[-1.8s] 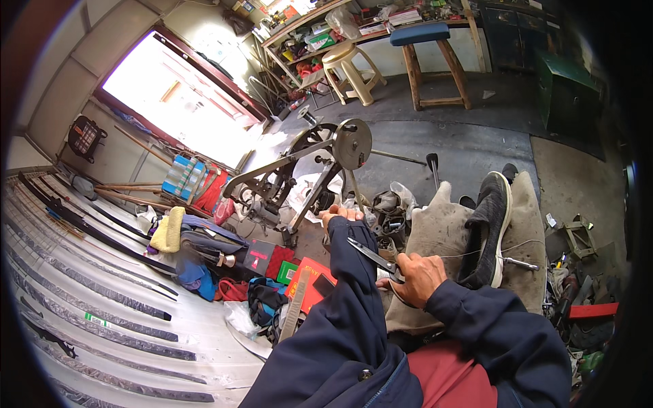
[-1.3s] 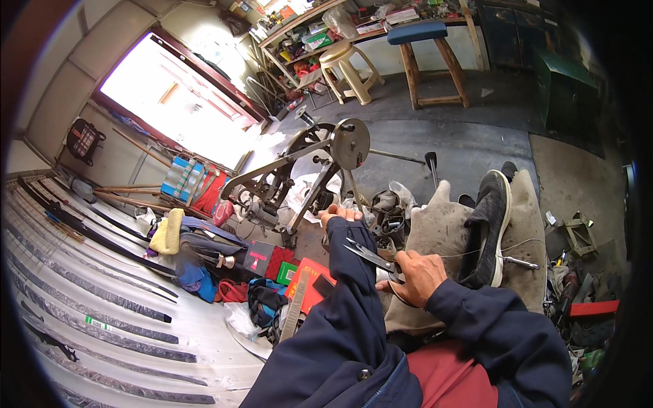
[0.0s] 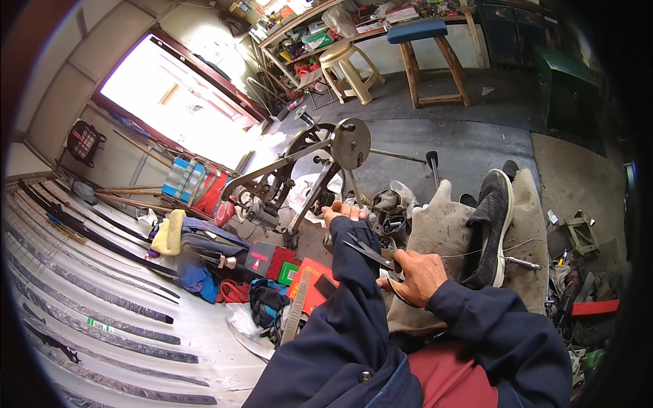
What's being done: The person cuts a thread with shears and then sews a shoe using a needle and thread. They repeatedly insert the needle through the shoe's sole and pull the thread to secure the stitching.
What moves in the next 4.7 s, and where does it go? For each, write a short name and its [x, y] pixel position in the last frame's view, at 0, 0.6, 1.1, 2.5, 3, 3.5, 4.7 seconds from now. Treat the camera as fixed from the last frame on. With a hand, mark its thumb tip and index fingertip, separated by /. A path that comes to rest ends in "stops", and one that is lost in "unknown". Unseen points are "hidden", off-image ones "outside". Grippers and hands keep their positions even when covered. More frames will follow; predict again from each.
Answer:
large metal shears: [388, 266] [415, 238] [390, 262] [390, 257] [389, 256] [390, 254] [420, 227]
white sewing thread: [517, 244] [517, 244] [517, 244] [517, 244] [516, 242] [516, 243] [458, 254]
left hand: [320, 206]/[333, 199] [317, 203]/[332, 196] [319, 197]/[335, 193] [327, 210]/[337, 206] [326, 211]/[334, 206] [322, 208]/[337, 201] [329, 192]/[345, 191]
right hand: [376, 284]/[403, 266] [396, 244]/[407, 257] [376, 280]/[390, 281] [380, 275]/[407, 257] [381, 274]/[406, 257] [384, 272]/[406, 255] [389, 251]/[399, 238]

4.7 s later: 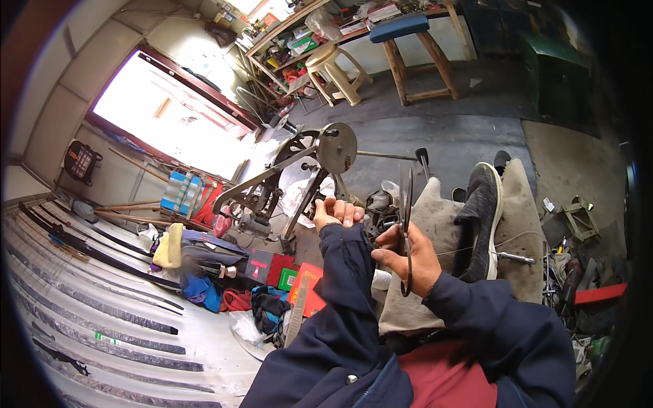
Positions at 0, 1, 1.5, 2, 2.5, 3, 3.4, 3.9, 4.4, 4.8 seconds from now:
large metal shears: [405, 228] [422, 188] [382, 242] [469, 175] [398, 224] [432, 204] [584, 145] [594, 225] [576, 254] [576, 264]
white sewing thread: [449, 252] [509, 238] [443, 252] [424, 255] [454, 248] [406, 260] [427, 256] [435, 253] [461, 246] [510, 241]
left hand: [316, 199]/[331, 197] [305, 192]/[313, 194] [312, 190]/[320, 191] [306, 190]/[319, 190] [314, 185]/[330, 187] [337, 181]/[358, 183] [343, 195]/[364, 203] [380, 228]/[389, 231] [443, 249]/[447, 246] [463, 262]/[461, 245]
right hand: [375, 254]/[384, 241] [395, 222]/[400, 206] [367, 272]/[375, 257] [436, 189]/[441, 178] [378, 253]/[383, 245] [417, 230]/[417, 217] [568, 148]/[565, 139] [586, 221]/[588, 215] [564, 257]/[564, 254] [564, 268]/[564, 259]

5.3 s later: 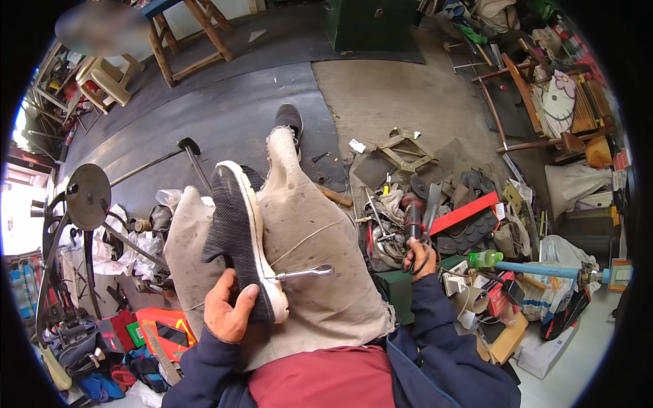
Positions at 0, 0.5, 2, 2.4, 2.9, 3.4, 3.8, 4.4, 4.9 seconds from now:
large metal shears: [426, 231] [386, 246] hidden hidden hidden hidden hidden hidden hidden
dark knit shoe with white sole: [243, 243] [244, 240] [238, 244] [237, 253] [237, 256] [243, 254] [241, 254] stops
metal stitching awl needle: [305, 272] [305, 272] [291, 269] [302, 276] [310, 271] [295, 267] [310, 261] stops
white sewing thread: [301, 243] [301, 243] [301, 243] [301, 243] [235, 274] [197, 300] stops
left hand: [256, 288]/[247, 285] [255, 284]/[246, 285] [256, 273]/[256, 272] [240, 285]/[240, 279] [212, 291]/[222, 293] [250, 276]/[260, 270] [261, 279]/[272, 269] [266, 282]/[276, 274] [268, 283]/[279, 276]
right hand: [412, 238]/[408, 244] [382, 253]/[393, 251] [305, 277]/[297, 259] [292, 283]/[286, 270] [293, 278]/[290, 264] [304, 253]/[300, 248] [529, 172]/[514, 146] [557, 188]/[554, 167] [579, 209]/[575, 225]

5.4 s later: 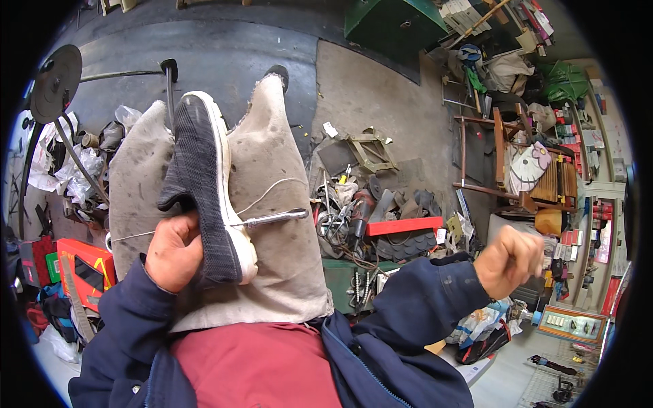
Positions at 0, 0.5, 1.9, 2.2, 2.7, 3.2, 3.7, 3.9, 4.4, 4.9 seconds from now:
dark knit shoe with white sole: [206, 189] [209, 188] [209, 131] [215, 134] [204, 172] [198, 175] [199, 163] stops
metal stitching awl needle: [276, 218] [254, 233] [313, 168] [310, 190] [278, 218] [246, 217] [246, 231] [254, 222] [260, 219] [266, 217]
white sewing thread: [133, 237] [137, 237] [145, 228] [156, 219] [139, 231] [132, 216] [144, 209] [145, 209] [296, 189] [256, 157]
left hand: [215, 233]/[229, 225] [222, 233]/[236, 224] [219, 200]/[220, 190] [237, 198]/[227, 198] [222, 229]/[222, 226] [85, 199]/[95, 217] [221, 233]/[225, 220] [216, 229]/[221, 221] [210, 215]/[208, 210] [212, 215]/[209, 209]
right hand: [549, 257]/[536, 273] [256, 239]/[249, 221] [289, 177]/[315, 176] [321, 197]/[291, 154] [246, 231]/[272, 225] [220, 246]/[247, 215] [250, 240]/[244, 209] [257, 228]/[249, 203] [412, 187]/[396, 175] [258, 223]/[260, 207]

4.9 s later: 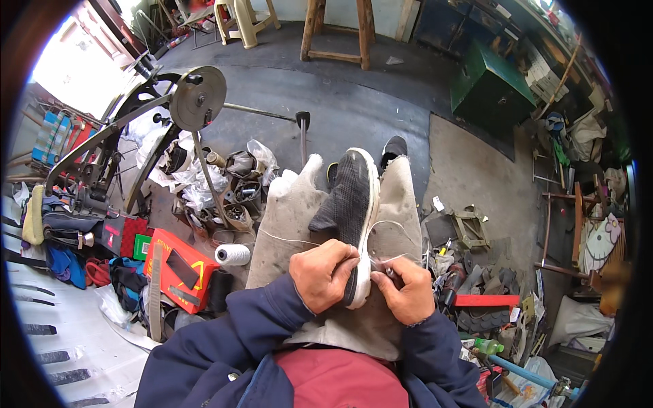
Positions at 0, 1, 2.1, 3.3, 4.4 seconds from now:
metal stitching awl needle: [388, 271] [357, 292] [366, 301] [376, 277] [402, 270]
white sewing thread: [390, 222] [285, 251] [392, 266] [392, 266] [276, 253]
left hand: [355, 261]/[354, 256] [189, 196]/[205, 194] [342, 285]/[344, 269] [355, 283]/[350, 273] [349, 273]/[343, 263]
right hand: [383, 275]/[387, 263] [345, 288]/[360, 291] [371, 308]/[365, 282] [381, 285]/[369, 275] [387, 277]/[385, 270]

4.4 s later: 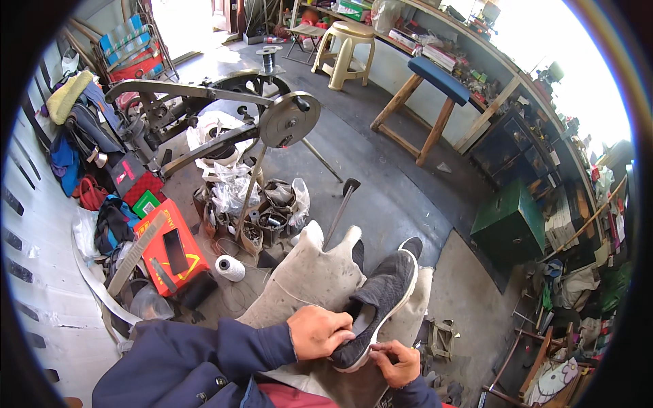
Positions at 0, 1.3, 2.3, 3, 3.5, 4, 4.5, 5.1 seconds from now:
dark knit shoe with white sole: [380, 306] [374, 309] [373, 306] [364, 309] [370, 308] [372, 309] [373, 310] [360, 311]
metal stitching awl needle: [388, 353] [393, 353] [378, 362] [377, 359] [370, 361] [386, 364] [404, 367] [365, 365]
white sewing thread: [292, 296] [303, 301] [299, 300] [303, 299] [300, 299] [381, 351] [380, 352] [330, 315]
left hand: [351, 340]/[348, 330] [351, 349]/[360, 348] [364, 343]/[351, 339] [344, 348]/[346, 349] [356, 345]/[361, 343] [362, 339]/[362, 334] [361, 338]/[362, 334] [284, 246]/[298, 256]
right hand: [372, 354]/[374, 348] [376, 353]/[399, 354] [353, 359]/[372, 363] [358, 360]/[374, 357] [366, 365]/[371, 354] [449, 375]/[454, 362] [411, 355]/[398, 362] [342, 356]/[361, 365]

